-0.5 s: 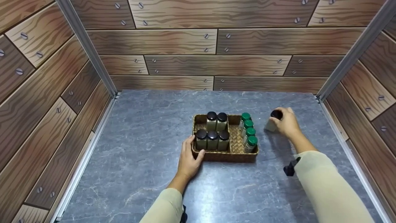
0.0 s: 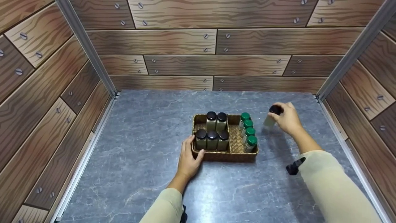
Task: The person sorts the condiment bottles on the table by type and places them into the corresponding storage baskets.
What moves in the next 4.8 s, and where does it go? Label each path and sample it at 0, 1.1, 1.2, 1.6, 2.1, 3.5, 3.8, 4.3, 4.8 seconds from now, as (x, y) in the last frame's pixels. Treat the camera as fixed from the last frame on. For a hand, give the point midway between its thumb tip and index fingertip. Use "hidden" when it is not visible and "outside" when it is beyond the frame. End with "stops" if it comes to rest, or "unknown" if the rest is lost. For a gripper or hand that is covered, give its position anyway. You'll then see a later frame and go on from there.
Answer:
black-capped glass spice jar: (272, 116) (258, 110) (255, 110) (241, 110) (225, 113) (202, 115) (202, 117) (201, 119) (201, 121)
right hand: (274, 112) (260, 105) (257, 104) (244, 105) (228, 108) (204, 110) (204, 113) (204, 116) (204, 119)

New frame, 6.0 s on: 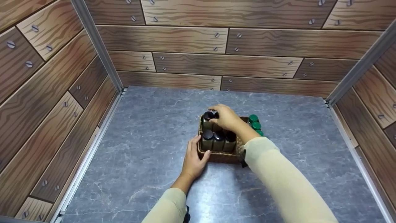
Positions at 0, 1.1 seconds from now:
right hand: (214, 117) (238, 124)

